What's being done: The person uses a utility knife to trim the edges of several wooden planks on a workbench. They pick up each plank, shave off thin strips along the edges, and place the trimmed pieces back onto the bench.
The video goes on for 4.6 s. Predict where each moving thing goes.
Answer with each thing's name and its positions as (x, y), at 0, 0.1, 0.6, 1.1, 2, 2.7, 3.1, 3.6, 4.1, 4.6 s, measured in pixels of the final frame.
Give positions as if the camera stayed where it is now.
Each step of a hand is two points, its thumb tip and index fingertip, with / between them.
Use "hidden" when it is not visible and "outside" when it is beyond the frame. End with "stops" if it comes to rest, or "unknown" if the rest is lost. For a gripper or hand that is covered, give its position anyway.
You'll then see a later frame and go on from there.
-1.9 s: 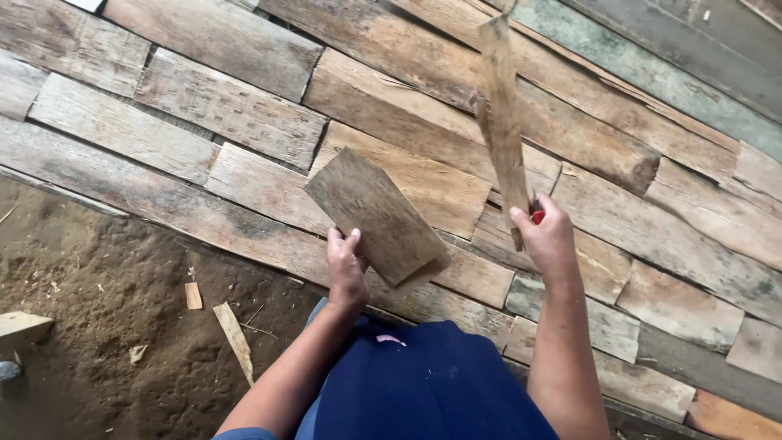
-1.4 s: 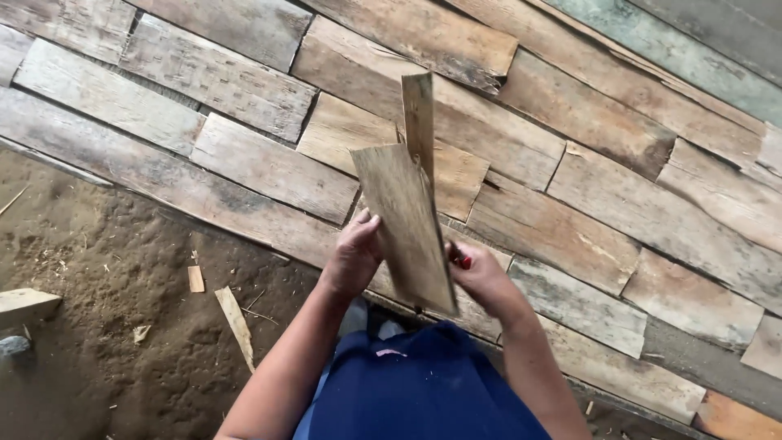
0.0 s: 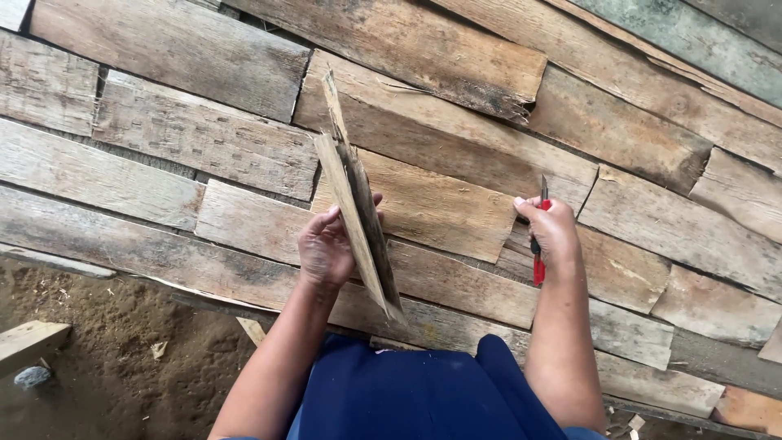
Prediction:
red utility knife: (541, 230) (540, 229) (534, 205) (536, 205) hidden outside outside outside outside outside
brown rectangular veneer plank: (354, 226) (354, 226) (356, 227) (361, 226) (556, 313) (689, 372) (674, 411) outside outside outside
pale gray rectangular veneer plank: hidden hidden hidden hidden (543, 320) (678, 380) (675, 419) outside (753, 405) outside
bunch of narrow veneer strips: (351, 165) (350, 166) (353, 166) (356, 165) (561, 196) outside outside outside hidden hidden
left hand: (337, 210)/(352, 195) (338, 210)/(350, 193) (335, 213)/(344, 196) (336, 212)/(343, 194) (522, 284)/(529, 278) (649, 364)/(657, 355) (649, 419)/(658, 393) outside/(700, 439) (743, 393)/(736, 380) (774, 376)/(760, 358)
right hand: (517, 206)/(523, 211) (518, 208)/(523, 211) (508, 210)/(514, 213) (508, 209)/(515, 213) (529, 285)/(536, 286) (769, 434)/outside outside outside outside outside

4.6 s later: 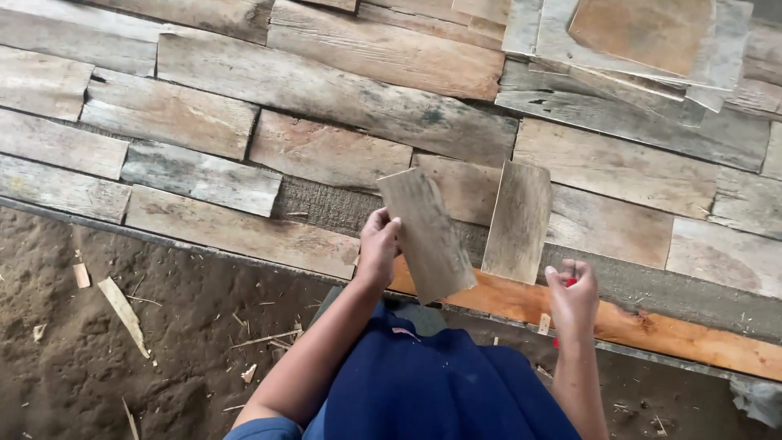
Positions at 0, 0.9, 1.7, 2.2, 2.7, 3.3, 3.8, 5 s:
red utility knife: (568, 293) (474, 201) (475, 207) (477, 225) (480, 253) (483, 294) (477, 288) (487, 271)
pale gray rectangular veneer plank: (426, 235) (452, 219) (455, 220) (454, 222) (452, 223) stops
left hand: (401, 220)/(399, 208) (451, 277)/(453, 227) (456, 279)/(455, 227) (455, 277)/(454, 225) (455, 279)/(453, 226) (454, 279)/(454, 227) (453, 280)/(454, 227) (440, 228)/(396, 182)
right hand: (545, 271)/(561, 266) (459, 192)/(471, 196) (460, 188)/(472, 192) (459, 206)/(472, 208) (465, 228)/(476, 230) (469, 266)/(477, 272) (471, 289)/(479, 293) (465, 245)/(470, 247)

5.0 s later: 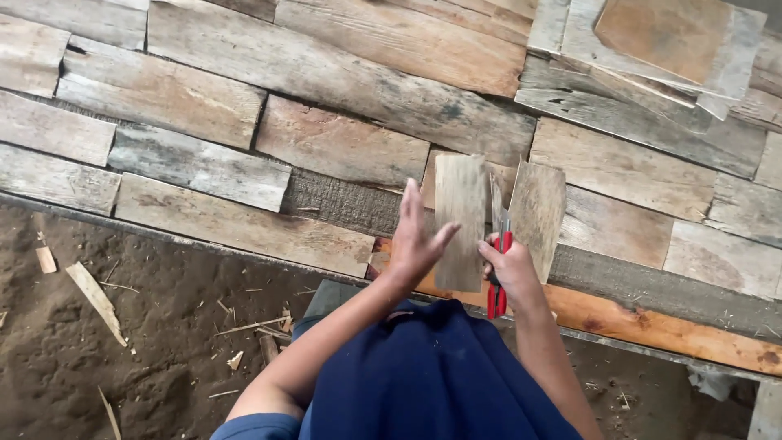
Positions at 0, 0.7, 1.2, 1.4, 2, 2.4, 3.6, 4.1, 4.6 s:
red utility knife: (499, 269) (498, 291) (592, 297) (501, 319) (493, 271) (458, 247) (422, 221) (416, 228) (414, 230)
pale gray rectangular veneer plank: (461, 222) (414, 255) (418, 272) (361, 218) (419, 208) (377, 201) (349, 200) stops
left hand: (459, 227)/(414, 178) (426, 242)/(426, 213) (420, 260)/(423, 226) (351, 200)/(342, 189) (332, 230)/(331, 203) (312, 223)/(314, 213) (292, 200)/(286, 187) (291, 199)/(287, 186) (293, 210)/(298, 185)
right hand: (478, 243)/(482, 245) (484, 255)/(477, 240) (589, 263)/(586, 257) (486, 327)/(495, 332) (472, 243)/(485, 229) (437, 223)/(444, 205) (403, 230)/(417, 203) (403, 238)/(411, 211) (401, 240)/(409, 214)

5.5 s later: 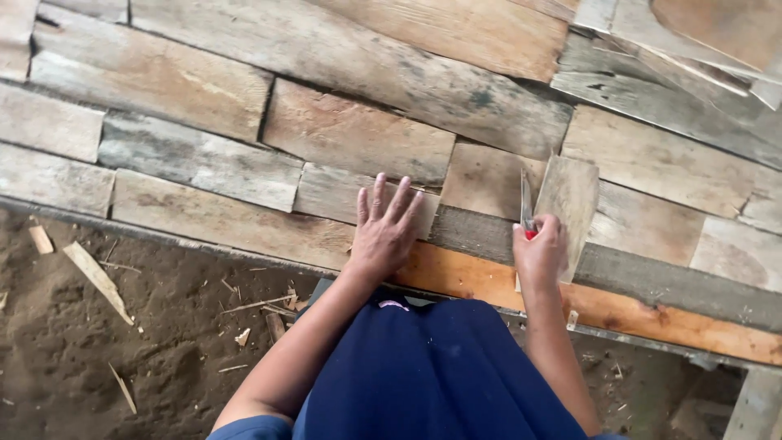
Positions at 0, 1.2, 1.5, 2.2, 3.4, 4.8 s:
red utility knife: (529, 226) (605, 308) (599, 328) (572, 232) (578, 247) (571, 318)
brown rectangular veneer plank: (567, 210) (550, 239) (540, 237) stops
left hand: (416, 235)/(421, 196) (558, 288)/(573, 252) (554, 292)/(563, 247) (555, 291)/(556, 240) (551, 295)/(553, 233) (549, 296)/(553, 236)
right hand: (516, 228)/(536, 223) (579, 280)/(588, 273) (595, 300)/(572, 297) (567, 213)/(572, 210) (569, 214)/(574, 212) (569, 323)/(572, 323)

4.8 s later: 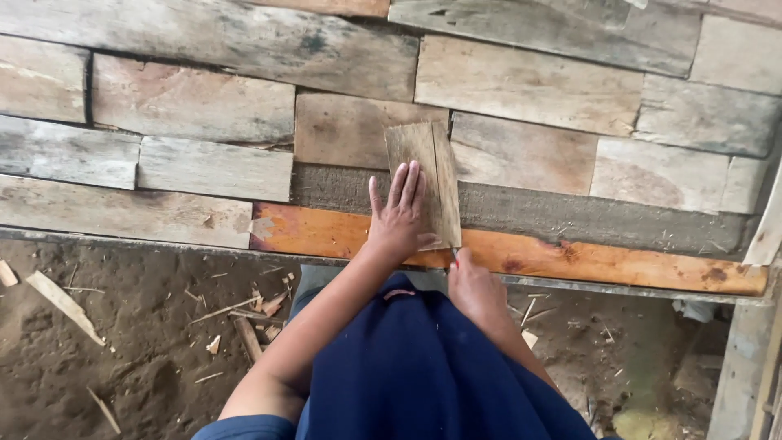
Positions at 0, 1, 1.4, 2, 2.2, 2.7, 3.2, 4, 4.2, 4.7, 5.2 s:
red utility knife: (456, 262) (437, 268) (461, 228) (439, 210) (434, 210) (438, 205) (434, 206) (444, 204) (449, 202) (438, 194) (480, 257)
brown rectangular veneer plank: (424, 186) (282, 166) (379, 186) (363, 193) (360, 193) (361, 191) (359, 190) (359, 189) (360, 188) (369, 188) (344, 185)
left hand: (434, 243)/(422, 177) (279, 173)/(277, 169) (323, 198)/(314, 163) (315, 217)/(319, 202) (322, 215)/(321, 201) (332, 214)/(322, 197) (330, 212)/(321, 196) (324, 211)/(320, 195) (332, 210)/(329, 191) (373, 204)/(363, 175) (417, 214)/(432, 190)
right hand: (451, 267)/(461, 267) (404, 263)/(419, 266) (439, 215)/(446, 192) (421, 202)/(427, 179) (417, 201)/(423, 180) (417, 202)/(426, 184) (416, 204)/(425, 179) (423, 199)/(430, 175) (426, 203)/(433, 180) (423, 204)/(430, 175) (470, 261)/(475, 247)

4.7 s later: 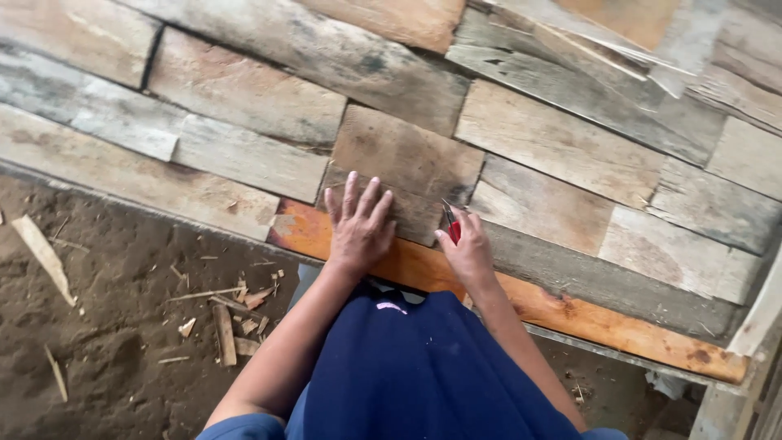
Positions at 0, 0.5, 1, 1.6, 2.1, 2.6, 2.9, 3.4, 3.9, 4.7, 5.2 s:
red utility knife: (453, 227) (480, 295) (577, 278) (688, 79) (683, 80) (662, 28) (636, 33) (682, 57) (689, 86) (624, 261) (619, 286)
brown rectangular veneer plank: (391, 208) (367, 205) stops
orange-brown veneer sheet: (617, 17) (617, 17) (617, 17) (617, 17) (617, 17) outside outside (569, 1) stops
wide beige veneer plank: hidden hidden hidden outside outside outside outside (586, 7) outside (572, 208) (573, 219)
left hand: (392, 224)/(390, 195) (432, 243)/(452, 223) (464, 242)/(482, 224) (572, 105)/(555, 82) (562, 10)/(563, 28) (553, 9)/(527, 30) outside/(514, 1) outside outside (530, 175)/(498, 142) (553, 264)/(558, 221)
right hand: (438, 233)/(450, 208) (470, 297)/(477, 285) (563, 256)/(564, 257) (674, 62)/(683, 59) (675, 46)/(677, 52) (629, 37)/(657, 24) (615, 36)/(633, 24) (669, 19)/(673, 32) (681, 50)/(664, 43) (600, 247)/(600, 240) (603, 262)/(615, 258)

